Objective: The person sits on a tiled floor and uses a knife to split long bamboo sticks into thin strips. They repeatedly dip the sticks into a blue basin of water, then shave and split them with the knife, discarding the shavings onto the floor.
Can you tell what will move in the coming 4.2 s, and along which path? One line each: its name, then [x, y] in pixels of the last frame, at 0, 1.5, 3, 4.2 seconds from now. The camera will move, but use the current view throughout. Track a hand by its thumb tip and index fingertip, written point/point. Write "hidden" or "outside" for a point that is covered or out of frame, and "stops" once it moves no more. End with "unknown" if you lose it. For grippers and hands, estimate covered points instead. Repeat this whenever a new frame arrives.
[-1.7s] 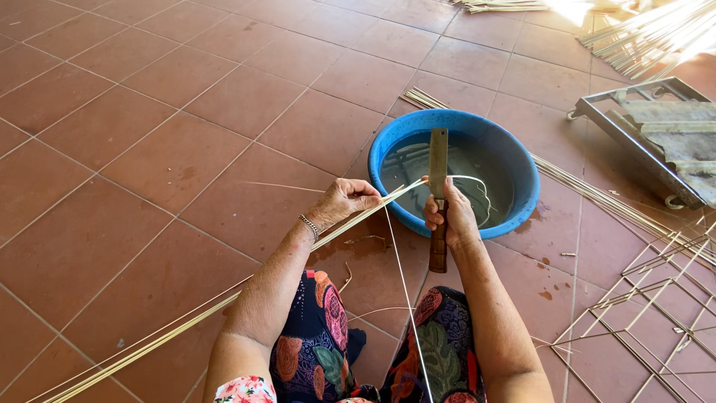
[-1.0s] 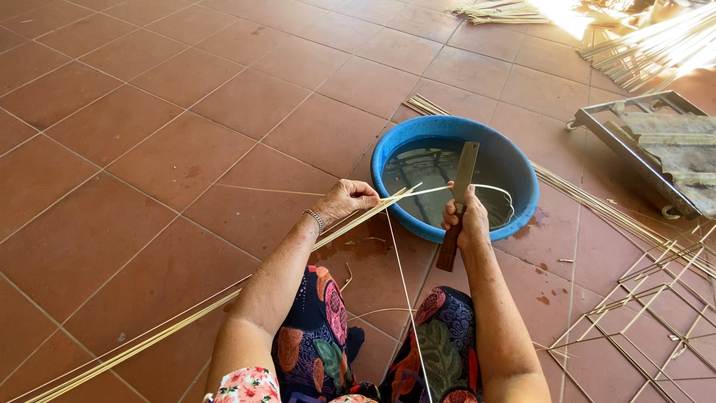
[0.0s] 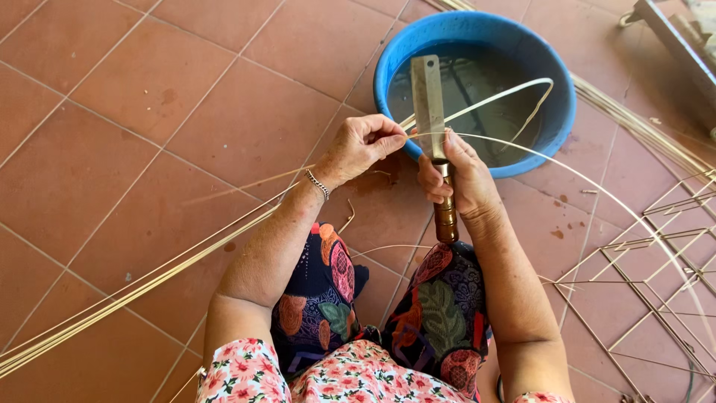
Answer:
wooden-handled knife: [435, 151] [444, 266] [481, 136] [442, 169]
thin split bamboo strip: [414, 134] [386, 259] [397, 163] [405, 134]
left hand: [402, 140]/[402, 140] [389, 258]/[382, 242] [394, 170]/[391, 165] [393, 137]/[388, 135]
right hand: [451, 134]/[424, 135] [480, 271]/[417, 281] [504, 107]/[474, 106] [462, 163]/[425, 136]

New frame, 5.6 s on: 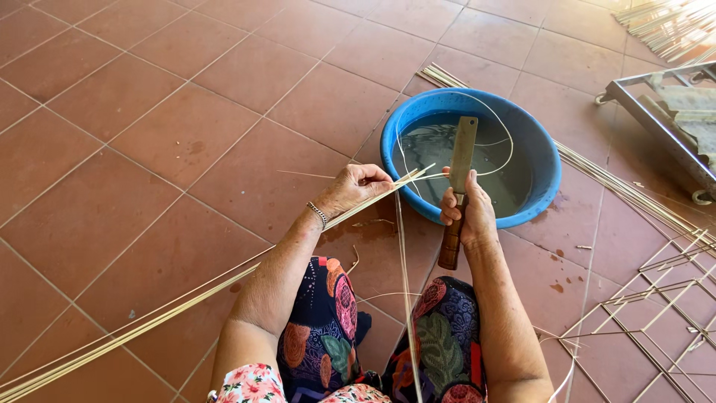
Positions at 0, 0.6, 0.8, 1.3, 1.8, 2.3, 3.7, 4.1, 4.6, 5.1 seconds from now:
wooden-handled knife: [458, 193] [425, 202] [426, 204] [427, 199] [436, 202] [444, 205] [412, 220] [474, 196] [414, 210] [397, 204]
thin split bamboo strip: [398, 185] [404, 183] [402, 188] [396, 188] [399, 189] [377, 178] [365, 144] [344, 187] [327, 186] [288, 224]
left hand: [392, 186]/[392, 185] [397, 183]/[396, 185] [394, 187]/[393, 183] [394, 192]/[394, 187] [389, 199]/[388, 195] [382, 173]/[382, 179] [354, 162]/[353, 164] [312, 194]/[316, 185] [146, 316]/[153, 307] [107, 392]/[107, 388]
right hand: [477, 169]/[446, 168] [433, 182]/[412, 186] [435, 185]/[413, 188] [433, 179]/[417, 186] [445, 179]/[424, 179] [454, 182]/[436, 183] [416, 207]/[397, 201] [495, 184]/[455, 178] [427, 191]/[396, 203] [411, 187]/[388, 185]

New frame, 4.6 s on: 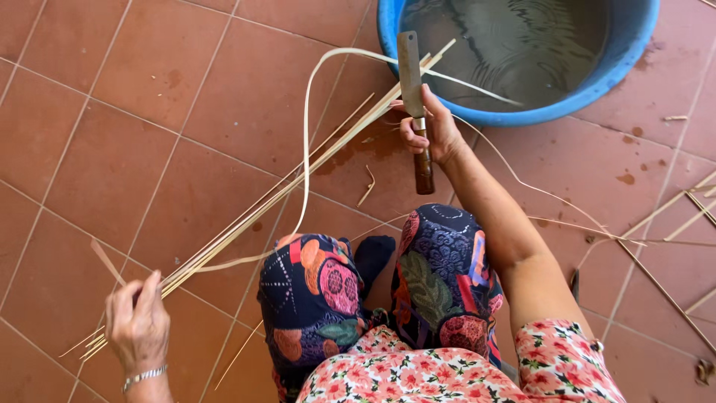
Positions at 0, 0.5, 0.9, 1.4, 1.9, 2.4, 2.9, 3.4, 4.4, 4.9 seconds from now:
wooden-handled knife: [416, 113] [395, 108] [494, 95] [542, 211] [572, 195] [517, 147] [477, 148] [479, 164] [563, 128] [570, 79]
thin split bamboo strip: [309, 101] [282, 152] [312, 133] [408, 186] [406, 206] [428, 202] stops
long bamboo stick: [229, 226] [229, 226] [229, 226] [229, 226] [229, 226] [229, 226] [210, 195] [223, 190] [303, 43] [384, 7]
left hand: [157, 285]/[158, 278] [168, 332]/[166, 329] [247, 261]/[248, 258] [268, 257]/[263, 262] [265, 293]/[266, 268] [305, 196]/[289, 170] [319, 129]/[320, 131] [314, 144]/[313, 138] [432, 113]/[424, 111] [433, 83]/[437, 63]
right hand: [430, 84]/[393, 108] [409, 82]/[380, 84] [521, 59]/[472, 67] [563, 191]/[531, 195] [596, 187]/[559, 178] [524, 124]/[518, 109] [475, 128]/[475, 113] [475, 134]/[473, 122] [604, 83]/[556, 79] [598, 57]/[560, 51]

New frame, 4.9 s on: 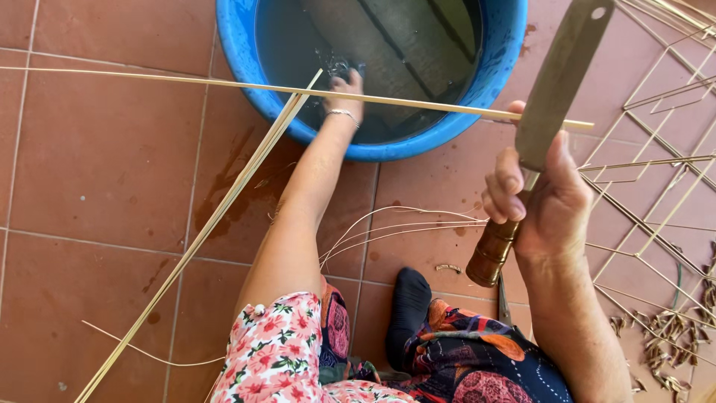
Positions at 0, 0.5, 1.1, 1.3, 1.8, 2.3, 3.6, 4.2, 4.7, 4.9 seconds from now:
wooden-handled knife: [537, 151] [516, 165] [518, 211] [474, 240] [421, 299] [423, 310] [417, 384] [447, 320] [416, 327] [410, 327]
long bamboo stick: [296, 91] [260, 97] [213, 146] [163, 182] [9, 344] outside [31, 339] [26, 357] [1, 397] [20, 384]
left hand: [354, 95]/[353, 71] [406, 92]/[397, 98] [439, 214]/[440, 209] [405, 185]/[391, 148] [396, 240]/[374, 229] [359, 242]/[347, 233] [366, 314]/[356, 289] [339, 287]/[336, 269] [345, 281]/[345, 271] [352, 281]/[353, 267]
right hand: [570, 132]/[519, 113] [551, 138]/[501, 118] [556, 178]/[503, 149] [505, 219]/[448, 178] [438, 287]/[399, 244] [463, 318]/[379, 254] outside/[372, 328] [494, 324]/[394, 269] [461, 337]/[355, 294] [454, 334]/[364, 298]

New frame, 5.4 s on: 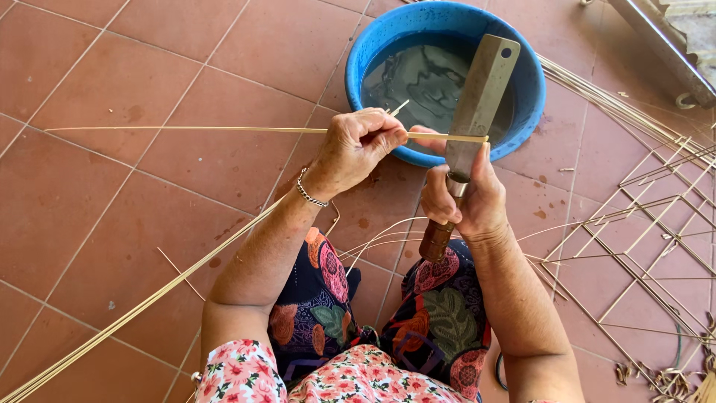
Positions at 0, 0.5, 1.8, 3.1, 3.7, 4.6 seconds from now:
wooden-handled knife: [467, 149] [464, 150] [423, 152] [451, 148] [434, 160] [499, 147]
long bamboo stick: [268, 129] [274, 134] [257, 170] [295, 156] [279, 168] [366, 106]
left hand: [406, 135]/[401, 135] [411, 141]/[408, 141] [433, 128]/[422, 125] [413, 129]/[406, 127] [458, 125]/[448, 120] [104, 37]/[134, 41]
right hand: [494, 143]/[415, 134] [490, 142]/[425, 143] [446, 134]/[418, 140] [477, 127]/[423, 117] [447, 135]/[427, 147] [525, 123]/[489, 119]

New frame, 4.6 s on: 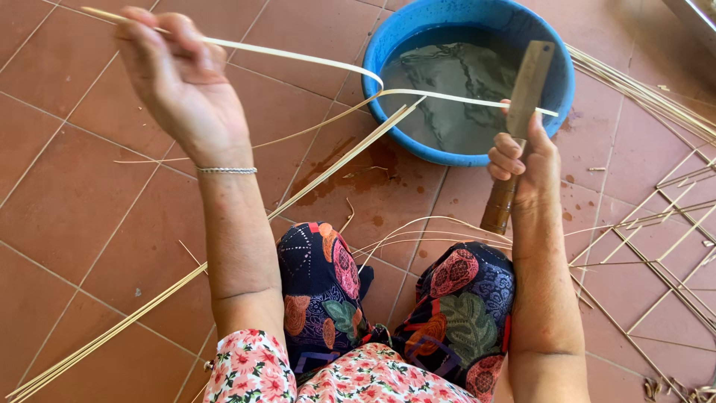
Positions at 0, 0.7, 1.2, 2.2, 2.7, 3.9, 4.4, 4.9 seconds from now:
wooden-handled knife: [517, 137] [468, 137] [457, 159] [534, 147] [560, 135] [454, 142] [507, 153] [540, 142]
long bamboo stick: [378, 94] [451, 116] [443, 122] [417, 103] [422, 111] [430, 117] [412, 112] [415, 121]
left hand: [132, 30]/[159, 33] outside [499, 124]/[487, 103] [264, 32]/[278, 34] [295, 31]/[309, 31] [416, 64]/[419, 83] [287, 54]/[303, 63] [286, 47]/[305, 53]
right hand: [545, 112]/[507, 108] [494, 110]/[461, 115] [472, 119]/[453, 134] [562, 125]/[527, 123] [592, 121]/[555, 104] [466, 113]/[444, 118] [526, 127]/[500, 126] [570, 127]/[538, 116]

